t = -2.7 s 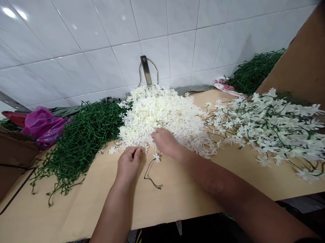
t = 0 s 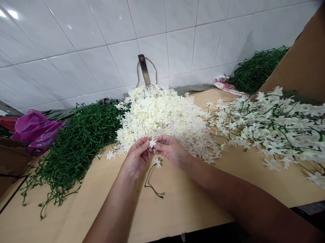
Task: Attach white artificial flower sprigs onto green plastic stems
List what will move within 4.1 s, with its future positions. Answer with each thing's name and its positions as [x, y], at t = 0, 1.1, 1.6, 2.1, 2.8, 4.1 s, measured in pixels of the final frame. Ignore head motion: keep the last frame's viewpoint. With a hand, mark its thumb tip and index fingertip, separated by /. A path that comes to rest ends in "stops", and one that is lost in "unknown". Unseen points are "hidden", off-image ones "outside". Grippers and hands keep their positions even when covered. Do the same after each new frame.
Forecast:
green plastic stem with white flower: [148, 181] [148, 181] [148, 181] [148, 181] [153, 164] [143, 169]
white artificial flower sprig: [152, 142] [154, 143] [154, 144] [155, 145] [156, 145] [156, 150]
left hand: [151, 142]/[150, 139] [154, 145]/[156, 143] [154, 145]/[154, 146] [151, 154]/[153, 147] [143, 158]/[147, 162] [152, 151]/[149, 158]
right hand: [153, 144]/[155, 143] [154, 143]/[156, 145] [153, 142]/[156, 148] [157, 140]/[158, 144] [156, 141]/[159, 143] [156, 147]/[159, 151]

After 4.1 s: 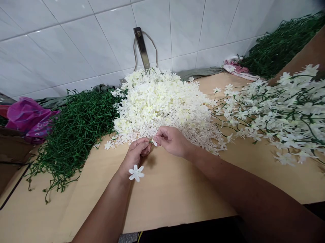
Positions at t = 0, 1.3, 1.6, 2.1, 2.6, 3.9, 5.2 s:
left hand: [150, 142]/[147, 150] [151, 140]/[151, 149] [152, 140]/[148, 148] [148, 135]/[144, 147] [151, 136]/[149, 148] [152, 137]/[150, 147] [152, 138]/[149, 147]
right hand: [154, 138]/[157, 142] [155, 139]/[157, 143] [153, 141]/[155, 144] [149, 145]/[152, 139] [154, 137]/[156, 140] [152, 139]/[156, 138] [151, 140]/[156, 141]

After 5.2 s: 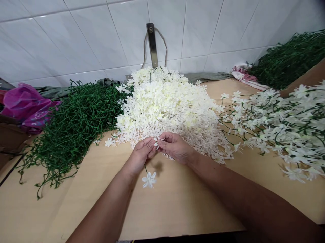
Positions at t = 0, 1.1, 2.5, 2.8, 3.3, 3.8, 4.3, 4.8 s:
green plastic stem with white flower: [145, 165] [146, 167] [138, 131] [145, 127] [140, 132] [144, 132] [144, 133] hidden
white artificial flower sprig: [157, 143] [161, 141] [147, 155] [152, 145] [153, 146] [154, 147] [151, 145] hidden
left hand: [159, 140]/[154, 149] [159, 139]/[157, 151] [141, 130]/[140, 133] [146, 135]/[147, 129] [152, 139]/[147, 145] [157, 142]/[150, 146] [154, 144]/[151, 143] [155, 139]/[154, 137]
right hand: [158, 142]/[161, 143] [162, 137]/[164, 141] [143, 157]/[148, 153] [152, 146]/[152, 143] [152, 147]/[156, 144] [153, 146]/[158, 146] [152, 142]/[158, 145] [182, 125]/[187, 129]

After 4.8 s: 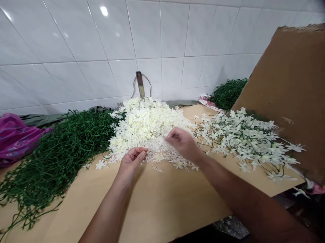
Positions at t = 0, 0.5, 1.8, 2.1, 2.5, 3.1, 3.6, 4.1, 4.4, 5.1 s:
white artificial flower sprig: hidden hidden [144, 150] [141, 148] [140, 149] [148, 150] [149, 151] [151, 150] [150, 151] [156, 146]
left hand: [147, 152]/[146, 151] [147, 154]/[148, 154] [144, 149]/[142, 149] [142, 147]/[140, 145] [140, 147]/[137, 145] [148, 150]/[145, 149] [149, 151]/[147, 149] [150, 151]/[148, 149] [150, 153]/[147, 154] [105, 151]/[107, 146]
right hand: [165, 138]/[169, 141] [182, 144]/[181, 144] [150, 151]/[151, 151] [148, 165]/[150, 162] [155, 149]/[155, 151] [153, 148]/[153, 149] [150, 153]/[151, 153] [153, 148]/[157, 149] [149, 153]/[154, 152] [154, 148]/[157, 147]

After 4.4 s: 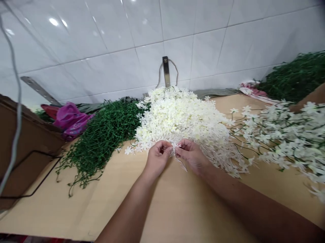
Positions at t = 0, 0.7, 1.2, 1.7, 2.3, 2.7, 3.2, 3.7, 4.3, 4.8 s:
white artificial flower sprig: [174, 146] [184, 142] [183, 144] [186, 146] [180, 151] [182, 148] [180, 149] [178, 151] stops
green plastic stem: hidden hidden hidden [170, 145] [172, 146] [174, 153] [174, 157] [173, 161] [172, 163] [170, 165]
left hand: [174, 148]/[171, 148] [131, 139]/[133, 134] [127, 124]/[129, 125] [173, 148]/[173, 150] [174, 145]/[173, 149] [177, 149]/[175, 156] [177, 151]/[175, 160] [175, 153]/[171, 162] [174, 155]/[169, 163] [174, 153]/[168, 163]
right hand: [173, 149]/[179, 148] [179, 144]/[182, 143] [179, 145]/[182, 143] [182, 146]/[183, 144] [178, 151]/[180, 150] [182, 147]/[182, 144] [180, 149]/[181, 149] [176, 153]/[179, 152] [174, 155]/[179, 156] [175, 155]/[179, 153]

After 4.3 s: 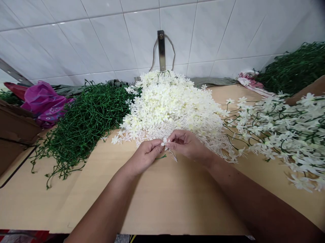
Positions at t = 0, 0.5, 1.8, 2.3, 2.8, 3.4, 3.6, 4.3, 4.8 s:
white artificial flower sprig: [165, 142] [167, 144] [168, 142] [167, 143] [165, 147] [165, 168] [164, 179] stops
green plastic stem: [161, 154] [160, 156] [162, 151] [163, 150] [164, 153] [154, 163] [151, 172] stops
white artificial flower sprig: hidden hidden hidden hidden hidden hidden hidden [154, 128] [167, 134]
left hand: [165, 146]/[159, 154] [164, 143]/[158, 154] [166, 140]/[160, 151] [167, 141]/[161, 150] [169, 143]/[163, 152] [158, 153]/[155, 157] [149, 131]/[149, 131] [155, 128]/[151, 125] [168, 138]/[164, 133]
right hand: [165, 146]/[170, 147] [166, 146]/[170, 144] [167, 143]/[169, 144] [165, 145]/[168, 144] [162, 150]/[169, 145] [175, 164]/[178, 159] [174, 153]/[174, 153] [169, 133]/[174, 135] [170, 135]/[171, 135]

